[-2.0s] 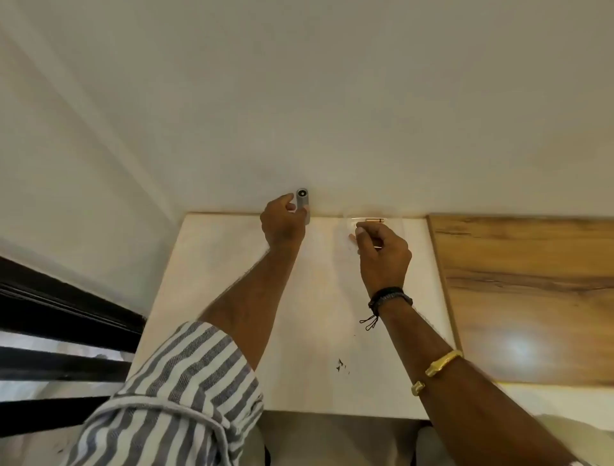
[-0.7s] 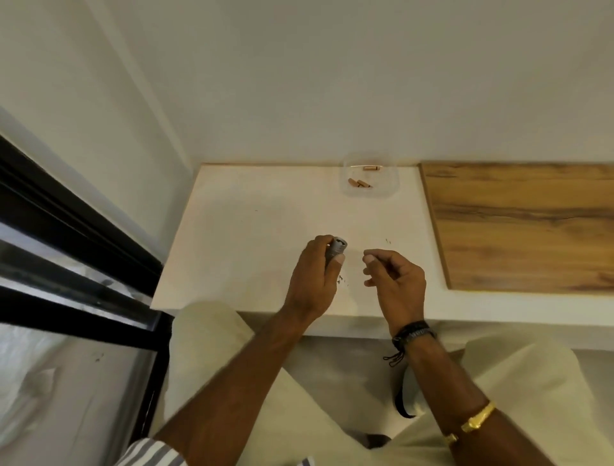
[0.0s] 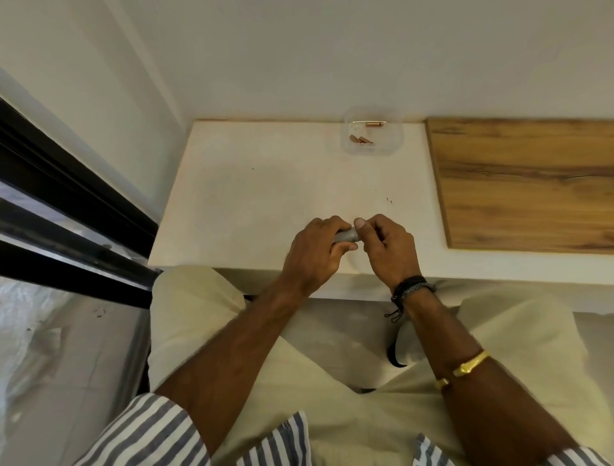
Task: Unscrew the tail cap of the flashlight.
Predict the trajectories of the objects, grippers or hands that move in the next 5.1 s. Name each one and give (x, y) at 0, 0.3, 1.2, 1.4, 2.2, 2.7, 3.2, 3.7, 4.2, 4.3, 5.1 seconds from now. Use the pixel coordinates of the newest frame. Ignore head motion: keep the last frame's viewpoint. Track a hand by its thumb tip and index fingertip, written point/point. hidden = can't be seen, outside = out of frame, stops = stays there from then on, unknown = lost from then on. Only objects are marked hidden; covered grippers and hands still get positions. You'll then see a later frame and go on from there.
gray flashlight body: (339, 236) (340, 237) (347, 255) (340, 250) (333, 241) (333, 240) (333, 240) (332, 239) (331, 240) (332, 239) (333, 234)
left hand: (354, 241)/(346, 230) (354, 241)/(348, 231) (347, 236)/(351, 250) (338, 226)/(345, 243) (342, 248)/(338, 235) (340, 248)/(337, 234) (340, 248)/(338, 234) (339, 247)/(337, 232) (339, 248)/(337, 232) (338, 247)/(337, 232) (333, 242)/(338, 231)
right hand: (360, 219)/(361, 236) (361, 221)/(363, 236) (371, 221)/(369, 255) (363, 218)/(362, 248) (354, 233)/(350, 230) (351, 236)/(348, 228) (351, 234)/(349, 225) (350, 235)/(348, 225) (352, 239)/(348, 228) (351, 241)/(346, 222) (358, 237)/(353, 223)

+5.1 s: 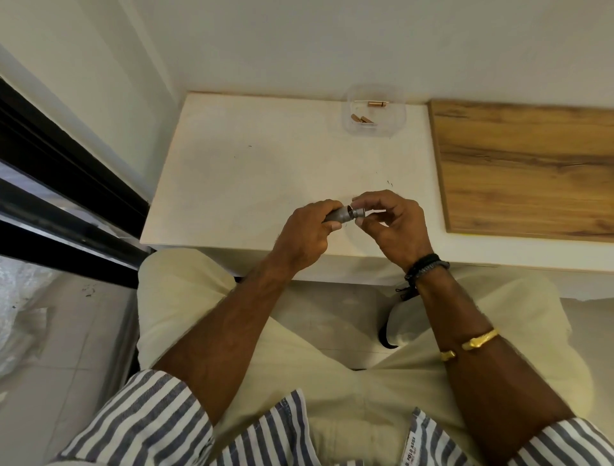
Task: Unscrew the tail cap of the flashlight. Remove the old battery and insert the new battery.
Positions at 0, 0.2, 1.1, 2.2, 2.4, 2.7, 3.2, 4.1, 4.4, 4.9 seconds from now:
gray flashlight body: (335, 215) (336, 211) (329, 207) (339, 204) (332, 192) (315, 176) stops
gray flashlight tail cap: (359, 212) (375, 199) (390, 188) stops
black battery holder: hidden hidden hidden (356, 211) (359, 200) (366, 194) (364, 192) (340, 214) stops
silver and orange battery: hidden hidden hidden (357, 209) (362, 199) (368, 194) (367, 191) (345, 213) (345, 217) (347, 219)
left hand: (334, 223)/(340, 212) (338, 220)/(340, 204) (331, 215)/(334, 201) (326, 204)/(344, 195) (324, 198)/(333, 184) (317, 183)/(317, 172) (318, 177)/(314, 162) (338, 218)/(337, 207) (336, 219)/(338, 205) (339, 219)/(341, 202)
right hand: (361, 218)/(356, 204) (372, 207)/(376, 189) (386, 190)/(395, 181) (363, 209)/(357, 206) (373, 203)/(369, 202) (377, 202)/(376, 200) (376, 200)/(374, 197) (352, 211)/(350, 202) (350, 213)/(350, 206) (352, 215)/(350, 208)

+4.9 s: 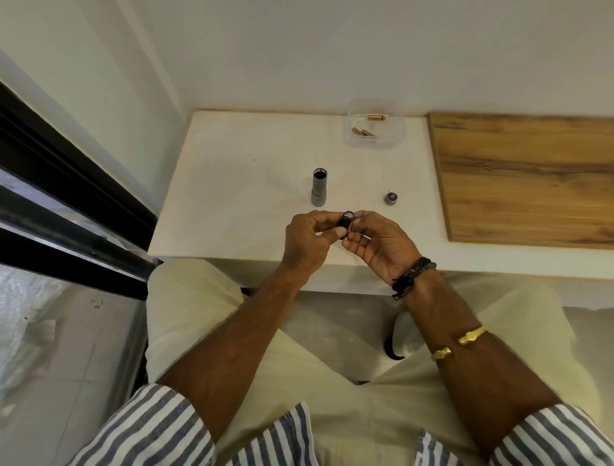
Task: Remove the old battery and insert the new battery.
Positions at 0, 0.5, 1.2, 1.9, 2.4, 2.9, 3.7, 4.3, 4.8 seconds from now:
black battery holder: (345, 223) (349, 223) (335, 223) (341, 218) (338, 220) (337, 227) (336, 234) (334, 226) (335, 225)
silver and orange battery: (348, 230) (354, 230) (372, 207) (398, 196) stops
copper-colored battery: hidden hidden hidden (343, 216) (340, 219) (342, 229) (342, 231) (339, 224) (391, 197)
left hand: (340, 229)/(342, 213) (344, 227)/(344, 212) (335, 220)/(339, 217) (334, 212)/(347, 211) (332, 214)/(342, 215) (334, 219)/(339, 220) (336, 225)/(338, 228) (332, 220)/(334, 222) (339, 225)/(339, 222)
right hand: (353, 225)/(351, 219) (356, 230)/(356, 222) (375, 217)/(379, 209) (400, 202)/(402, 200) (395, 200)/(395, 197) (345, 236)/(341, 222) (340, 238)/(342, 218) (344, 231)/(345, 225) (394, 206)/(397, 199)

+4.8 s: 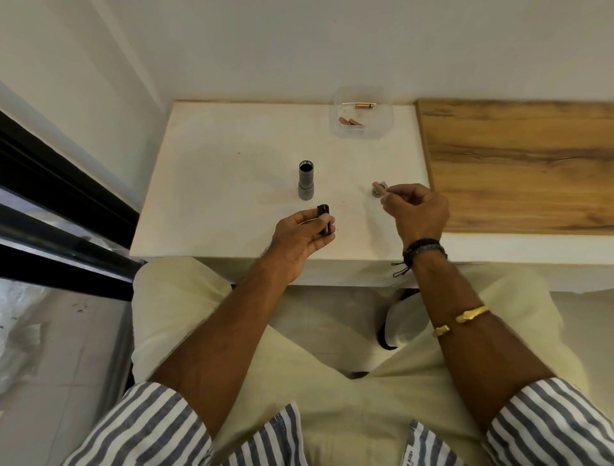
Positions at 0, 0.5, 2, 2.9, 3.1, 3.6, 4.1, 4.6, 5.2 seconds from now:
black battery holder: (324, 219) (332, 212) (331, 226) (327, 223) (327, 220) (330, 214) (338, 209) (342, 204) (346, 200)
copper-colored battery: (381, 188) (397, 191) stops
black and copper battery: hidden (334, 213) (334, 228) (330, 223) (351, 212) (401, 187) (399, 192) stops
left hand: (328, 219)/(328, 216) (326, 213)/(332, 201) (328, 223)/(333, 212) (325, 220)/(328, 213) (325, 217)/(327, 209) (324, 214)/(329, 204) (332, 210)/(336, 198) (336, 204)/(339, 194) (340, 197)/(343, 190)
right hand: (384, 198)/(387, 191) (399, 196)/(401, 190) (336, 231)/(332, 219) (336, 232)/(329, 225) (338, 226)/(333, 220) (406, 194)/(405, 186) (403, 195)/(403, 193) (378, 151)/(378, 148) (365, 112)/(372, 107)

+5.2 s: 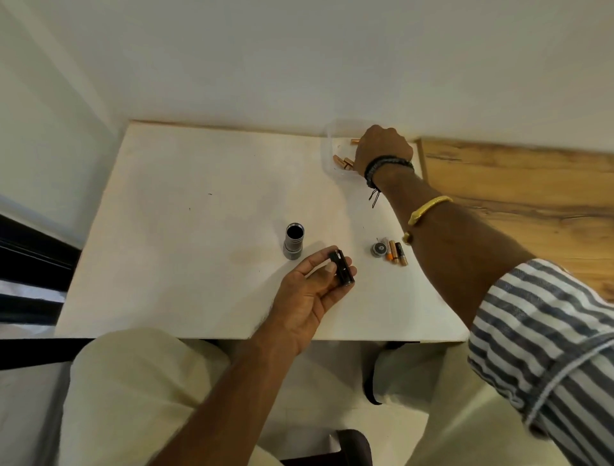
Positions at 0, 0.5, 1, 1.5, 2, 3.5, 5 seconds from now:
black battery holder: (342, 267) (342, 272) (327, 288) (325, 303) (328, 305) (328, 278) (324, 288)
copper-colored battery: (350, 163) (361, 161) (361, 270) (343, 295) (338, 308) (325, 276) hidden
copper-colored battery: (340, 161) (340, 161) (340, 161) (340, 161) (340, 161) (340, 161) (367, 263)
left hand: (334, 266)/(337, 252) (334, 271)/(337, 256) (318, 289)/(323, 271) (316, 301)/(323, 286) (320, 303)/(324, 289) (323, 278)/(326, 266) (319, 287)/(326, 268)
right hand: (362, 152)/(370, 145) (366, 170)/(360, 145) (370, 282)/(360, 262) (358, 304)/(355, 285) (346, 317)/(342, 307) (365, 219)/(366, 213) (375, 274)/(366, 251)

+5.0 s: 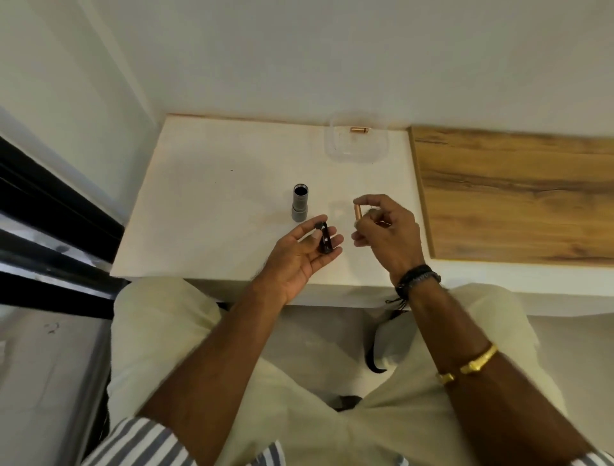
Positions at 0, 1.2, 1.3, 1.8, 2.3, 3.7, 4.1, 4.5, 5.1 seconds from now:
black battery holder: (324, 237) (333, 253) (331, 253) (336, 249) (333, 229) (335, 222) (336, 229) (331, 244) (335, 251)
copper-colored battery: (358, 212) (337, 257) (335, 257) (336, 253) (331, 222) hidden hidden hidden hidden
copper-colored battery: (359, 130) (359, 130) (359, 130) (359, 130) (359, 130) (357, 125) (358, 197) (336, 247) (338, 247)
left hand: (320, 236)/(326, 222) (329, 251)/(330, 247) (328, 251)/(329, 246) (330, 247)/(332, 244) (329, 226)/(335, 224) (329, 218)/(335, 215) (330, 227)/(339, 223) (327, 244)/(336, 236) (331, 249)/(337, 243)
right hand: (365, 222)/(358, 204) (345, 243)/(345, 238) (343, 245)/(342, 239) (342, 244)/(347, 236) (359, 216)/(362, 212) (359, 129)/(352, 124) (360, 199)/(364, 197) (345, 252)/(339, 241) (346, 255)/(336, 248)

